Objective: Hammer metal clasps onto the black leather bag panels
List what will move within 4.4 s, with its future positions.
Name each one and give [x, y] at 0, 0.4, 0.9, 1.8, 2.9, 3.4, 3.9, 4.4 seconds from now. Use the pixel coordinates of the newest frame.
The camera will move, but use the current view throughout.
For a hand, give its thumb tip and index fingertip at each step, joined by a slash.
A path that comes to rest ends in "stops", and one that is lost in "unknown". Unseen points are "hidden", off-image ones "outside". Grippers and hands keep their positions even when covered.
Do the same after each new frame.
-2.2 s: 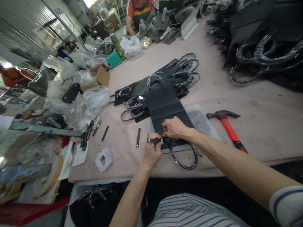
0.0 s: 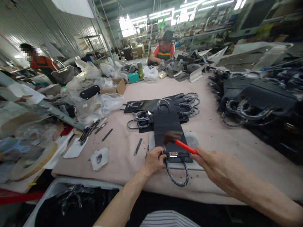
red and black claw hammer: [194, 152] [211, 158] [217, 161] stops
silver two-pronged punch: [164, 151] [163, 150] [162, 150] [153, 148] [168, 149] [174, 148] stops
left hand: [162, 154]/[164, 155] [163, 154]/[165, 153] [163, 153]/[166, 151] [157, 149]/[159, 148] [174, 150]/[173, 148] [181, 150]/[180, 147] stops
right hand: [190, 156]/[198, 163] [205, 154]/[208, 163] [190, 152]/[189, 144] [177, 156]/[175, 146] [191, 153]/[189, 147] [194, 157]/[189, 149] [196, 159]/[189, 158] [195, 159]/[186, 157]

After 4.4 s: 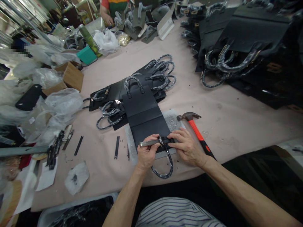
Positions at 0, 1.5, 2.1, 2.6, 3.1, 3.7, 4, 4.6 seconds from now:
silver two-pronged punch: [150, 143] [155, 145] [157, 147] [156, 144] [157, 141] [161, 139] [163, 140] [161, 134]
left hand: [158, 143]/[157, 140] [161, 144]/[163, 142] [164, 145]/[164, 143] [164, 143]/[164, 142] [165, 142]/[165, 141] [167, 141]/[167, 140] stops
right hand: [177, 145]/[167, 146] [177, 146]/[168, 146] [177, 146]/[168, 146] [179, 146]/[170, 146] [180, 145]/[172, 146] [181, 144]/[174, 145] [198, 137]/[193, 133] [197, 139]/[199, 137]

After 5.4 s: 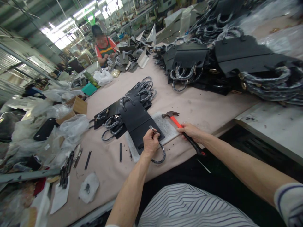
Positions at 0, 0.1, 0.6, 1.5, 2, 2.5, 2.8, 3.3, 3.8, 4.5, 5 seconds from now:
red and black claw hammer: [183, 131] [183, 131] [186, 115] [178, 128] [182, 121] [181, 124] stops
silver two-pronged punch: [153, 129] [153, 129] [154, 130] [156, 133] [155, 131] [155, 132] [137, 127] [102, 152] [105, 156] stops
left hand: [157, 134]/[158, 133] [157, 134]/[158, 133] [157, 135]/[158, 134] [157, 135]/[159, 135] [157, 136]/[158, 134] [158, 135]/[159, 133] [142, 125]/[146, 128] [109, 154]/[109, 160] [136, 149]/[136, 147] [139, 150]/[143, 150] [137, 153]/[144, 153]
right hand: [175, 130]/[179, 130] [175, 130]/[179, 130] [177, 117]/[184, 122] [176, 126]/[185, 130] [176, 124]/[185, 128] [164, 130]/[159, 124] [161, 137]/[153, 131] [163, 138]/[155, 130] [160, 139]/[155, 135] [157, 140]/[154, 141] [161, 138]/[160, 143]

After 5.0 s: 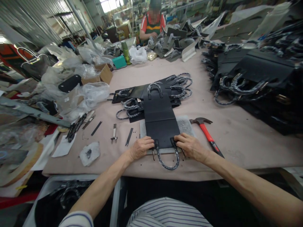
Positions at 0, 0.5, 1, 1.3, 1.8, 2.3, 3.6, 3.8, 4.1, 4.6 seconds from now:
red and black claw hammer: [208, 137] [208, 137] [208, 137] [208, 137] [208, 137] [208, 137] [208, 137] [208, 137] [208, 137] [213, 144]
flat dark steel punch: [129, 137] [129, 137] [130, 134] [129, 132] [149, 133] [155, 138] [161, 138] [160, 138] [160, 137] [161, 136]
left hand: [148, 146]/[155, 149] [146, 142]/[151, 139] [130, 142]/[128, 141] [133, 137]/[129, 138] [156, 136]/[152, 134] [158, 140]/[159, 138] [162, 141]/[164, 139] stops
right hand: [181, 144]/[177, 148] [178, 141]/[173, 139] [175, 141]/[173, 139] [176, 141]/[173, 138] [176, 141]/[173, 138] [176, 141]/[173, 138] [176, 141]/[173, 138] [176, 141]/[174, 138] [187, 139]/[184, 134] [206, 145]/[209, 143]

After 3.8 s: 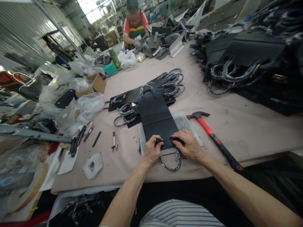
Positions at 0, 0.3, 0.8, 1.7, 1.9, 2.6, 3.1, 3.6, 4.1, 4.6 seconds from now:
red and black claw hammer: [213, 137] [213, 137] [213, 139] [190, 146] [210, 142] [208, 133] stops
flat dark steel punch: [158, 140] [158, 139] [159, 138] [160, 140] [159, 139] [159, 140] [156, 140] [151, 137] [157, 139] [158, 139]
left hand: [160, 142]/[162, 141] [160, 142]/[162, 141] [161, 143]/[162, 142] [161, 143]/[162, 142] [161, 143]/[163, 142] [161, 142]/[163, 141] [158, 141]/[160, 140] [155, 139]/[156, 138] [161, 140]/[162, 139] [161, 140]/[163, 139]
right hand: [175, 141]/[172, 139] [185, 137]/[182, 132] [206, 140]/[209, 138] [188, 151]/[199, 155] [197, 146]/[201, 151] [198, 129]/[200, 126] [170, 145]/[167, 134] stops

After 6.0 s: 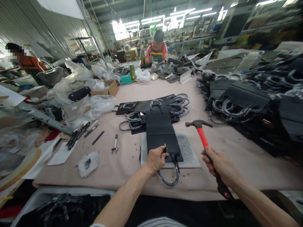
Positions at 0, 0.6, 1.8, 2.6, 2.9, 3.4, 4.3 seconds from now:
red and black claw hammer: [208, 153] [197, 158] [209, 153] stops
flat dark steel punch: [165, 148] [166, 149] [156, 142] [126, 149] [126, 146] stops
slim pointed metal tool: [140, 155] [140, 155] [140, 155] [140, 155] [140, 155] [135, 148] [153, 142]
left hand: [165, 153]/[168, 152] [166, 153]/[168, 152] [162, 138]/[161, 142] [125, 147]/[126, 147] [138, 151]/[137, 152] [139, 151]/[135, 152] [158, 143]/[155, 143]
right hand: [204, 147]/[204, 153] [197, 158]/[206, 164] [169, 157]/[165, 148] stops

